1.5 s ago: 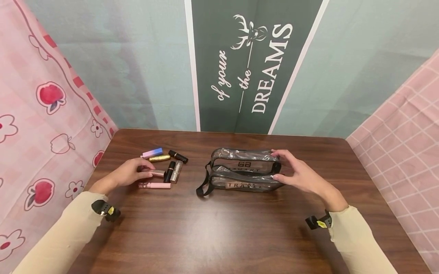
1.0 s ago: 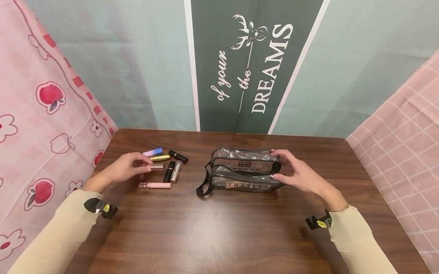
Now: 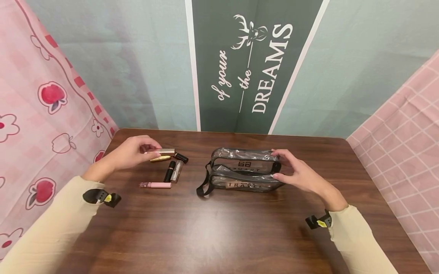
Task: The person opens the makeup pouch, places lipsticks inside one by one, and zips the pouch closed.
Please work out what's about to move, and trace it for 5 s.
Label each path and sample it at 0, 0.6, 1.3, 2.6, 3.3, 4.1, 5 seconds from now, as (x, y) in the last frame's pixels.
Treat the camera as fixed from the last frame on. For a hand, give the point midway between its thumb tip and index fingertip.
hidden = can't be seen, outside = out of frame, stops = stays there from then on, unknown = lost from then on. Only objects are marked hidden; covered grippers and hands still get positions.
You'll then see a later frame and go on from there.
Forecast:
rose-gold lip gloss tube: (160, 151) (166, 146) (184, 145) (233, 149) (247, 154) hidden hidden
left hand: (162, 154) (167, 149) (186, 149) (237, 152) (252, 157) (252, 161) (247, 149)

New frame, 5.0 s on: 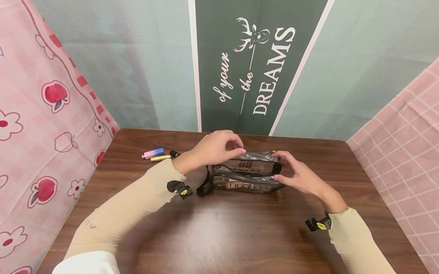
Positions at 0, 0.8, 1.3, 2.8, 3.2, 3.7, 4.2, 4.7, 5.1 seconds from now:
left hand: (248, 152) (220, 138) (195, 136) (156, 187) (155, 189) (155, 189) (155, 187) (155, 186) (153, 183)

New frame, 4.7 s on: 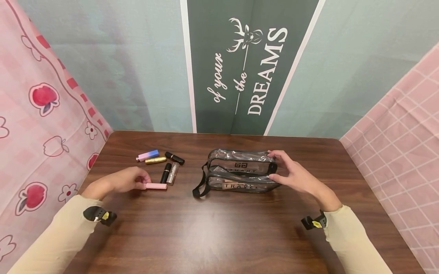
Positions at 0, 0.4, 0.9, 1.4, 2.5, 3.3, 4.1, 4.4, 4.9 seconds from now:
pink lip gloss tube: (152, 186) (151, 182) (155, 173) (161, 163) (175, 156) (196, 154) (233, 161) (244, 162) (250, 167)
left hand: (149, 189) (148, 186) (152, 176) (156, 167) (171, 159) (192, 157) (230, 161) (240, 163) (247, 168)

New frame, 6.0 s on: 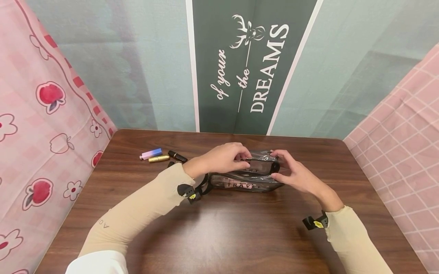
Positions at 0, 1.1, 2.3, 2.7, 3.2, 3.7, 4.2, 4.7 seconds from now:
left hand: (255, 164) (217, 154) (170, 166) (169, 172) stops

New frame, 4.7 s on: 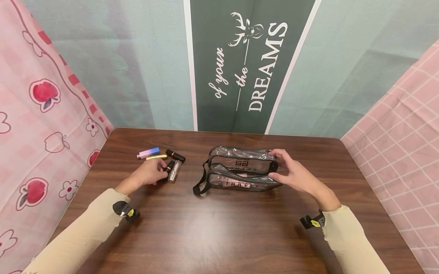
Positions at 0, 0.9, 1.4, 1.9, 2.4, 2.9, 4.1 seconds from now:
black lipstick with gold band: (168, 169) (168, 169) (166, 166) (165, 160) (163, 154) (169, 150) (196, 148)
left hand: (168, 173) (168, 174) (165, 172) (164, 165) (162, 160) (167, 155) (195, 152)

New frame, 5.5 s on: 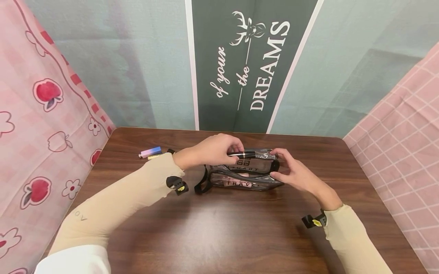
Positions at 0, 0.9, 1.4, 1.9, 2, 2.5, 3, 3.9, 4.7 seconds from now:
black lipstick with gold band: (243, 154) (253, 159) hidden hidden hidden hidden hidden hidden hidden
left hand: (244, 157) (255, 162) (257, 162) (257, 161) (257, 161) (256, 160) (246, 154) (205, 141) (162, 135)

